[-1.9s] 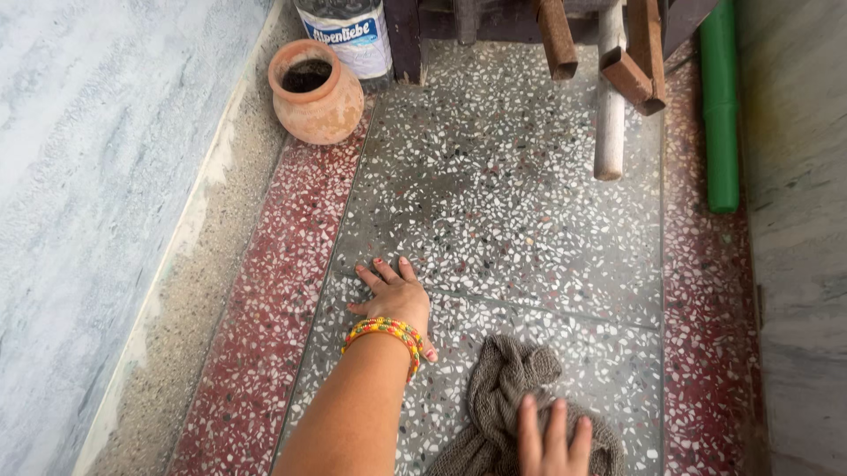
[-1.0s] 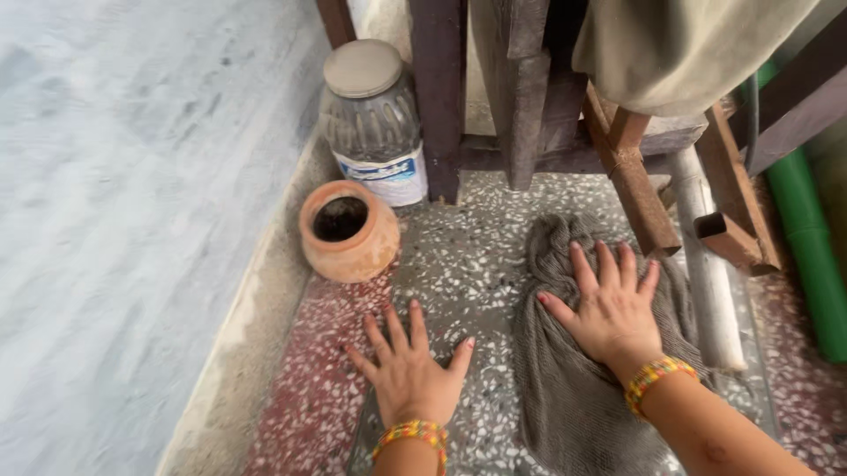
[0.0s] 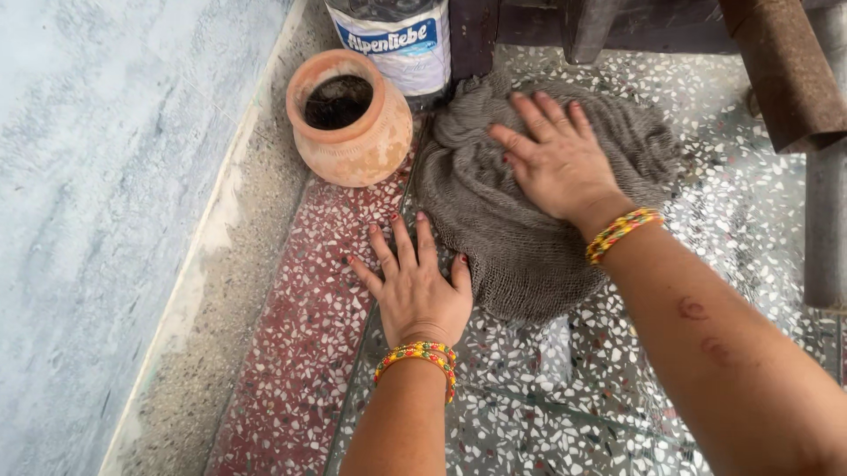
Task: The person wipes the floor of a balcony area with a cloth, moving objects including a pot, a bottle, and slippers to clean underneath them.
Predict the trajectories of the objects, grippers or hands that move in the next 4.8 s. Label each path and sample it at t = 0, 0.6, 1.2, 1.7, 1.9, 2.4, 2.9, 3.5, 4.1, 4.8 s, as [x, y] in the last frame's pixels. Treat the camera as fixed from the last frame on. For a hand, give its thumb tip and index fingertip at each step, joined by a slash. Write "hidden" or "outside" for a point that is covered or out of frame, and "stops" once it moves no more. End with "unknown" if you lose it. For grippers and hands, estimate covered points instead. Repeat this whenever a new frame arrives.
grey-brown knitted cloth: [532, 198] [557, 176] [657, 175] [750, 259] [735, 263] [768, 237] [747, 209] [749, 347] [729, 402] [790, 352]
left hand: [460, 257]/[417, 211] [452, 253]/[407, 212] [463, 168]/[424, 128] [511, 118]/[479, 66] [596, 151]/[572, 94] [627, 206]/[581, 151] [608, 216]/[564, 163] [595, 215]/[552, 164] [554, 229]/[528, 175] [445, 315]/[419, 267]
right hand: [505, 156]/[493, 126] [487, 166]/[516, 117] [683, 167]/[712, 129] [757, 262]/[819, 230] [732, 268]/[797, 235] [772, 174]/[817, 129] [806, 140]/[846, 100] [758, 387]/[821, 375] [721, 436]/[794, 425] [766, 376]/[829, 339]

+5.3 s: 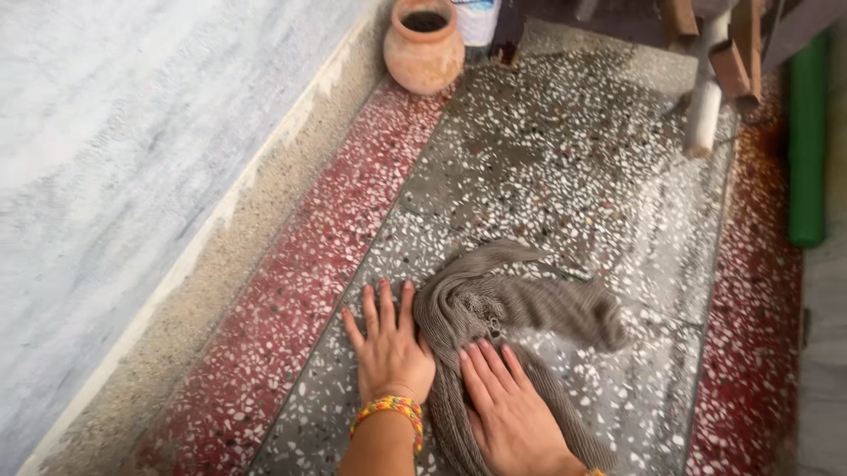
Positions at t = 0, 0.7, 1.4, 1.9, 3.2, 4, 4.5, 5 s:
grey-brown knitted cloth: [496, 337] [569, 230] [379, 245] [587, 244] [552, 350] [258, 376] [320, 313] [537, 294]
left hand: [428, 321]/[405, 278] [435, 301]/[410, 269] [444, 308]/[421, 296] [424, 298]/[399, 264] [364, 399]/[307, 394] [367, 449]/[325, 434] [304, 439]/[235, 428] [316, 429]/[257, 417]
right hand: [475, 405]/[472, 350] [546, 191]/[572, 163] [370, 234]/[368, 205] [600, 238]/[616, 220] [536, 353]/[561, 319] [236, 432]/[216, 402] [319, 281]/[323, 250] [553, 296]/[579, 281]

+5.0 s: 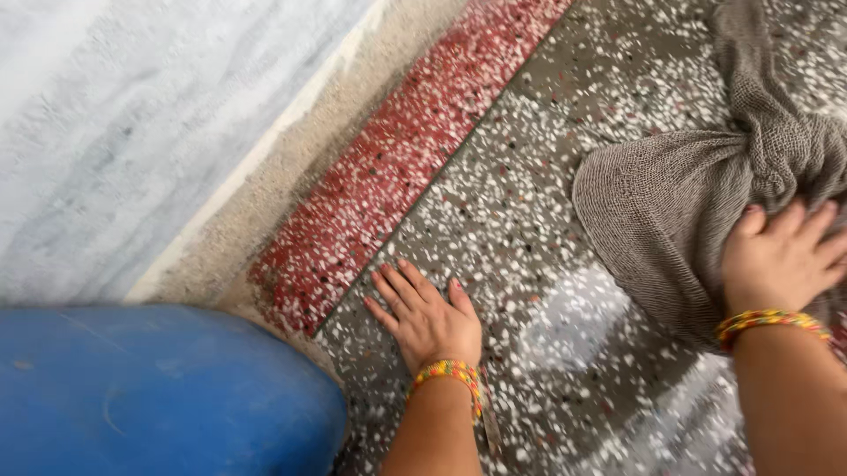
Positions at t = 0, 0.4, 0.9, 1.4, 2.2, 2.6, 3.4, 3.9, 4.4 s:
grey-brown knitted cloth: [721, 205] [660, 375] [678, 384] [681, 393] [576, 241] [392, 250] [779, 285] outside [649, 443]
left hand: [453, 286]/[401, 264] [473, 268]/[420, 246] [485, 273]/[431, 252] [490, 288]/[439, 267] [514, 336]/[471, 299] [485, 318]/[454, 293] [480, 266]/[444, 226] [482, 247]/[448, 208] [485, 251]/[462, 201]
right hand: [749, 210]/[790, 198] [636, 399]/[672, 374] [658, 394]/[688, 365] [665, 398]/[694, 369] [538, 225]/[568, 195] [339, 280]/[330, 260] [798, 287]/outside outside [635, 436]/[683, 433]

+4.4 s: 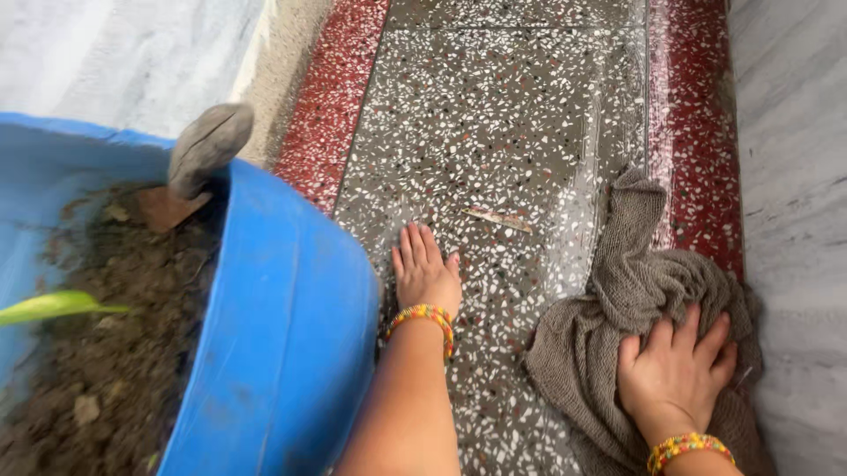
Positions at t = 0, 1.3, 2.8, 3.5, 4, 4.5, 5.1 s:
grey-brown knitted cloth: [648, 337] [514, 287] [578, 259] [536, 385] [510, 450] [575, 370] [563, 317]
left hand: [453, 252]/[417, 222] [467, 325]/[446, 284] [445, 337]/[441, 296] [469, 323]/[465, 284] [466, 328]/[468, 312] [468, 337]/[466, 296] [481, 417]/[463, 313]
right hand: [635, 336]/[668, 317] [475, 334]/[477, 298] [535, 270]/[549, 243] [433, 447]/[443, 395] outside [652, 333]/[681, 298] [548, 354]/[574, 288]

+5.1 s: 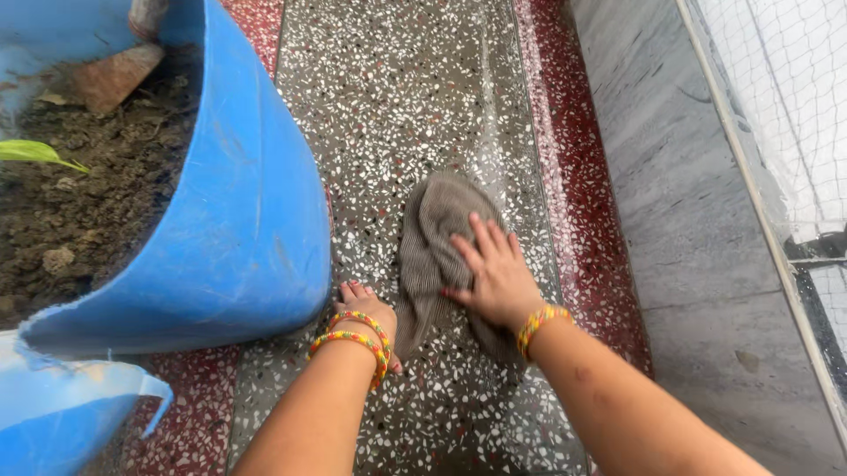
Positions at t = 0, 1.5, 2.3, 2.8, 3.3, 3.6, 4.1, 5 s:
grey-brown knitted cloth: [450, 258] [596, 186] [612, 150] [607, 442] [603, 185] [577, 349] [543, 284] [451, 262]
left hand: [397, 371]/[366, 283] [397, 297]/[384, 274] [417, 298]/[406, 275] [430, 281]/[416, 260] [424, 285]/[411, 265] [428, 281]/[412, 261] [510, 330]/[523, 275] [396, 294]/[385, 295]
right hand: [443, 292]/[455, 232] [632, 224]/[612, 204] [643, 181]/[629, 158] [659, 461]/[635, 434] [630, 224]/[619, 199] [631, 412]/[599, 385] [551, 257]/[572, 258] [415, 300]/[432, 242]

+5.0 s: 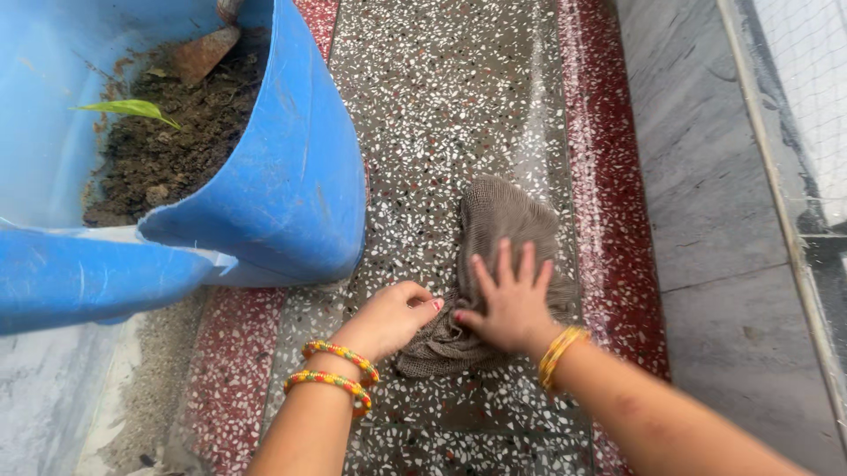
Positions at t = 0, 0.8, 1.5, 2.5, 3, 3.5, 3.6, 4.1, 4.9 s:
grey-brown knitted cloth: [496, 278] [413, 312] [377, 259] [325, 381] [361, 342] [413, 309] [367, 320] [483, 230] [458, 401]
left hand: [440, 307]/[429, 307] [318, 268]/[314, 271] [214, 258]/[205, 255] [223, 259]/[232, 269] [297, 296]/[266, 258] [304, 276]/[277, 257] [301, 275]/[278, 257] [314, 291]/[282, 259] [309, 260]/[282, 239]
right hand: [459, 313]/[477, 256] [402, 329]/[393, 286] [370, 275]/[345, 241] [307, 414]/[275, 391] [358, 353]/[351, 316] [382, 313]/[396, 272] [349, 322]/[354, 279] [464, 226]/[491, 197] outside/[460, 415]

